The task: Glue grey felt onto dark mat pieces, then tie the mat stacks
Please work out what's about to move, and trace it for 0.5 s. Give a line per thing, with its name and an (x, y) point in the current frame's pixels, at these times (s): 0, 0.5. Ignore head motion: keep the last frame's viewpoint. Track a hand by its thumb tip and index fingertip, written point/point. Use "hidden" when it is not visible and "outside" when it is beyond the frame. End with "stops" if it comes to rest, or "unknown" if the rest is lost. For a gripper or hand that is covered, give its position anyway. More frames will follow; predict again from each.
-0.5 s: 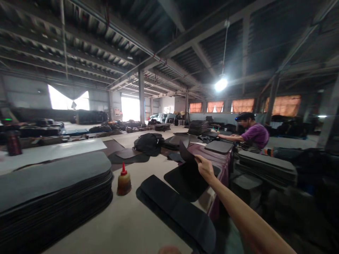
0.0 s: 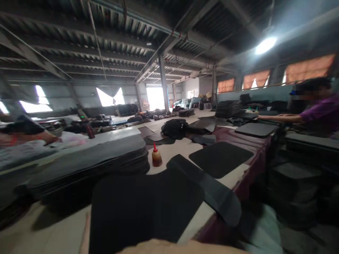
black rounded mat piece: (187, 185) (140, 239)

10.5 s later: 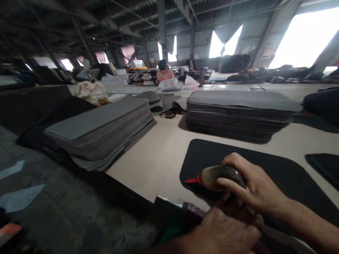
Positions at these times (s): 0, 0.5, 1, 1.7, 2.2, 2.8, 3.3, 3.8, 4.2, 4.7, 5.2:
glue bottle with red nozzle: (217, 178) (215, 179) (211, 173) (210, 151) (213, 135) (272, 144) (337, 160) outside outside outside (309, 217)
left hand: outside/(260, 217) outside/(260, 219) outside/(260, 217) (257, 225)/(260, 216) (258, 218)/(259, 215) (257, 226)/(260, 215) (250, 227)/(252, 199) (221, 175)/(214, 160) (223, 175)/(215, 160) (223, 176)/(216, 158) (210, 154)/(216, 153)
right hand: (221, 178)/(225, 171) (218, 179)/(222, 176) (213, 173)/(218, 170) (210, 150)/(216, 149) (210, 134)/(216, 132) (269, 140)/(278, 138) (335, 154)/outside outside outside outside (317, 217)/(323, 211)

